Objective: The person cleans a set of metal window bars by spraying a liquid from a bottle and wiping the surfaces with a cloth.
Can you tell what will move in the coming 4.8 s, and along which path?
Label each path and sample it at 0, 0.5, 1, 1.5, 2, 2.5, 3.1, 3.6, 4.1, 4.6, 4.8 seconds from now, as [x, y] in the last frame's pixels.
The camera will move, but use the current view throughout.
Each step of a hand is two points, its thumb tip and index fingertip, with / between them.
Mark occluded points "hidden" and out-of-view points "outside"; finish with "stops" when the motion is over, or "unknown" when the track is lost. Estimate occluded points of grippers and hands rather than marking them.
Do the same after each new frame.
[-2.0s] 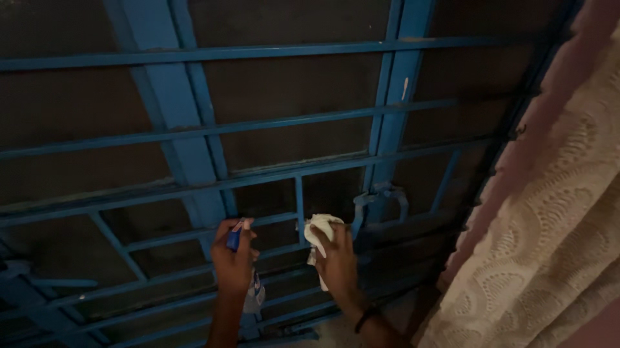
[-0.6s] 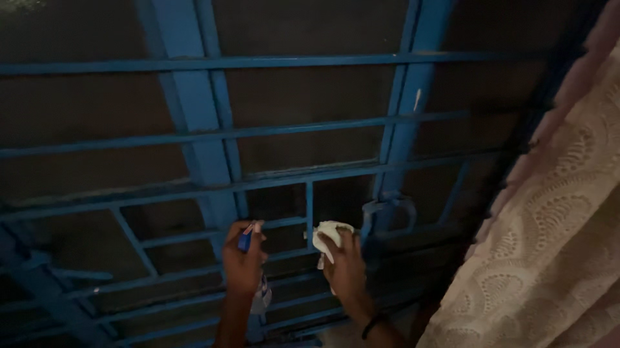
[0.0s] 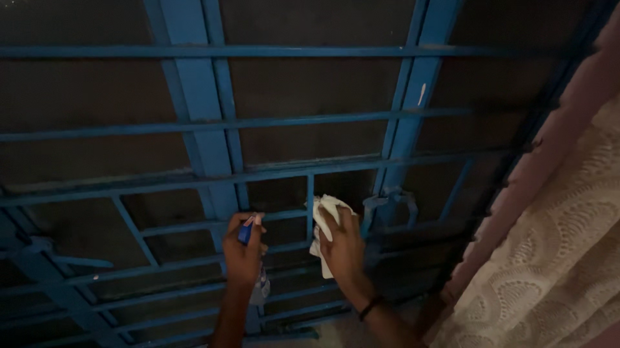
spray bottle with blue trigger head: [253, 258] [253, 260] [256, 259] [255, 259] [257, 259] [255, 260] [254, 258] [257, 264] [259, 258] [255, 282] [245, 310]
white cloth: [328, 226] [345, 210] [331, 237] [354, 197] [337, 218] [330, 242] [326, 256] [317, 236] [317, 262] [297, 205] [320, 251]
left hand: [258, 220]/[263, 221] [257, 220]/[260, 220] [258, 219]/[261, 220] [260, 223]/[262, 220] [264, 223]/[266, 219] [261, 223]/[264, 221] [263, 224]/[266, 220] [265, 226]/[267, 219] [268, 224]/[271, 217] [263, 240]/[268, 248] [252, 271]/[257, 284]
right hand: [320, 231]/[320, 207] [345, 217]/[345, 192] [329, 247]/[330, 220] [350, 202]/[353, 179] [335, 224]/[334, 200] [323, 251]/[320, 226] [324, 251]/[326, 228] [313, 244]/[312, 219] [317, 271]/[315, 244] [294, 230]/[283, 203] [315, 266]/[317, 242]

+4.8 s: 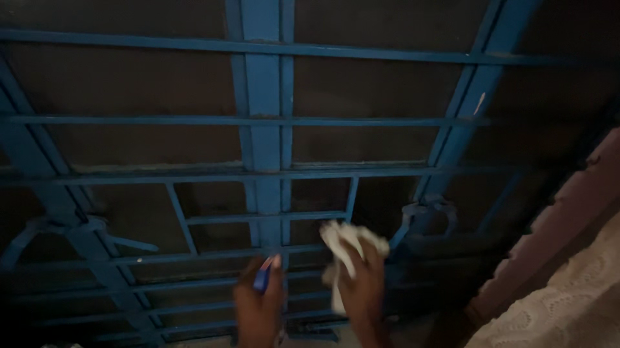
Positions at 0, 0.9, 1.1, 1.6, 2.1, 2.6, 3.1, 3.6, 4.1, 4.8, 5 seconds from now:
spray bottle with blue trigger head: [268, 302] outside outside outside outside outside [187, 273] [203, 261] stops
white cloth: [347, 251] [335, 310] [334, 308] [333, 325] [332, 324] [331, 326] [301, 252] [279, 219] [281, 213] [284, 210] [279, 220]
left hand: [278, 263]/[282, 277] [210, 331]/[215, 341] [215, 316]/[225, 328] [246, 318]/[255, 328] [217, 310]/[227, 325] [233, 311]/[239, 318] [206, 230]/[208, 222] [217, 223]/[212, 223] [219, 223]/[213, 220] [220, 227]/[219, 216] [220, 226]/[220, 220]
right hand: [340, 266]/[345, 242] [343, 301]/[346, 281] [340, 301]/[344, 278] [335, 312]/[340, 287] [335, 312]/[340, 290] [333, 315]/[338, 291] [299, 260]/[292, 234] [273, 239]/[263, 206] [285, 220]/[274, 197] [282, 235]/[270, 209] [281, 225]/[267, 205]

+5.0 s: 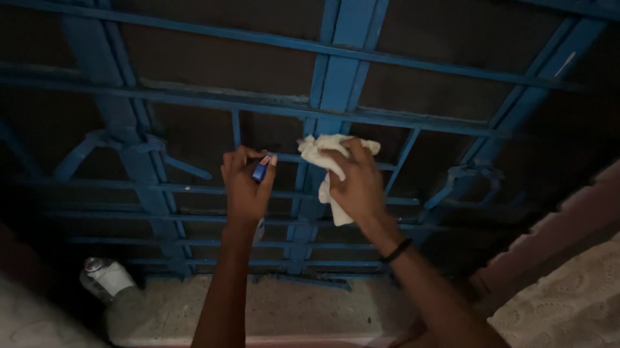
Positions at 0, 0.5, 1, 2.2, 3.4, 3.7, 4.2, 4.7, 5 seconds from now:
white cloth: [330, 166] [319, 173] [314, 196] [350, 200] [350, 200] [329, 205] [367, 152] [386, 161] [372, 205]
left hand: [276, 165]/[273, 161] [277, 166]/[273, 159] [279, 161]/[270, 154] [276, 166]/[270, 159] [272, 167]/[268, 173] [271, 168]/[267, 178] [271, 169]/[268, 174] [272, 166]/[264, 163] [271, 167]/[265, 172]
right hand: [331, 172]/[320, 150] [319, 191]/[307, 162] [309, 213]/[301, 187] [355, 192]/[363, 174] [363, 185]/[373, 178] [330, 198]/[337, 180] [370, 171]/[361, 146] [389, 182]/[373, 161] [382, 219]/[363, 194]

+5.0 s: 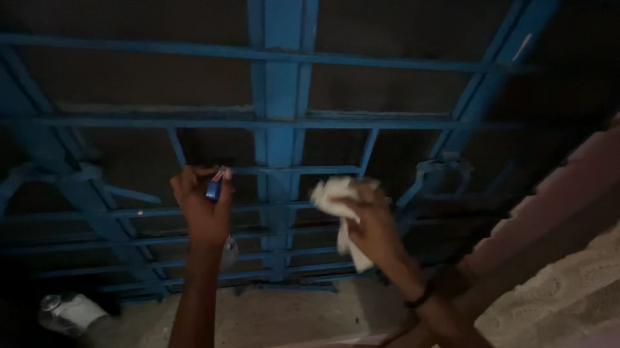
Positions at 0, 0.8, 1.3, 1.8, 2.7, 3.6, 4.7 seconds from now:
spray bottle with blue trigger head: [222, 217] [294, 254] [286, 263] [287, 270] [284, 278] [292, 276] [290, 277]
white cloth: [343, 208] [357, 239] [367, 234] [374, 232] [374, 189] [371, 148] [301, 203]
left hand: [232, 176]/[227, 182] [293, 212]/[305, 231] [282, 221]/[297, 239] [287, 224]/[297, 240] [287, 234]/[296, 256] [299, 233]/[308, 252] [294, 234]/[304, 249]
right hand: [354, 222]/[333, 198] [365, 223]/[371, 208] [376, 220]/[383, 207] [385, 220]/[395, 207] [371, 194]/[386, 171] [362, 165]/[362, 137] [320, 191]/[321, 190]

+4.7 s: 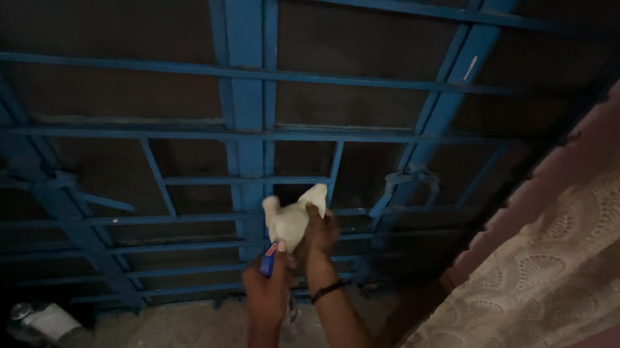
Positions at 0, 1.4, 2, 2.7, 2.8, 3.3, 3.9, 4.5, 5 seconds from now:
spray bottle with blue trigger head: [278, 288] [278, 286] [278, 288] [262, 296] [264, 298] [264, 305] [240, 312] [241, 311] [262, 308]
white cloth: [294, 217] [291, 225] [306, 177] [292, 190] [296, 201] [326, 233] [361, 246] [271, 245] [336, 247]
left hand: [283, 246]/[293, 260] [278, 242]/[291, 258] [280, 242]/[291, 257] [269, 251]/[279, 268] [270, 251]/[279, 272] [273, 259]/[280, 275] [245, 269]/[253, 288] [246, 266]/[257, 288] [268, 267]/[277, 280]
right hand: [312, 204]/[313, 204] [298, 219]/[299, 216] [325, 171]/[319, 171] [293, 193]/[300, 173] [297, 209]/[303, 190] [329, 232]/[344, 218] [370, 238]/[386, 233] [271, 247]/[276, 230] [347, 238]/[353, 231]

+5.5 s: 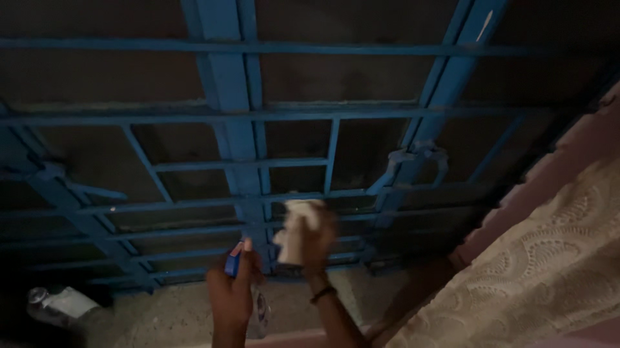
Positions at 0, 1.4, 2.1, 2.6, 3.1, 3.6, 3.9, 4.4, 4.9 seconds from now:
spray bottle with blue trigger head: [246, 288] [251, 284] [247, 279] [247, 288] [250, 286] [254, 278] [247, 287] [204, 327] [146, 314]
white cloth: [296, 228] [336, 223] [288, 203] [289, 209] [300, 204] [298, 211] [301, 207] [311, 190] [319, 187]
left hand: [247, 244]/[259, 263] [256, 241]/[266, 260] [250, 237]/[260, 256] [250, 240]/[260, 262] [251, 241]/[264, 254] [253, 237]/[265, 253] [250, 242]/[261, 262] [209, 273]/[222, 292] [159, 247]/[172, 276]
right hand: [300, 220]/[309, 206] [351, 205]/[358, 204] [291, 206]/[297, 187] [289, 211]/[288, 189] [298, 209]/[301, 186] [299, 217]/[299, 194] [301, 209]/[300, 186] [308, 186]/[311, 167] [316, 181]/[317, 163]

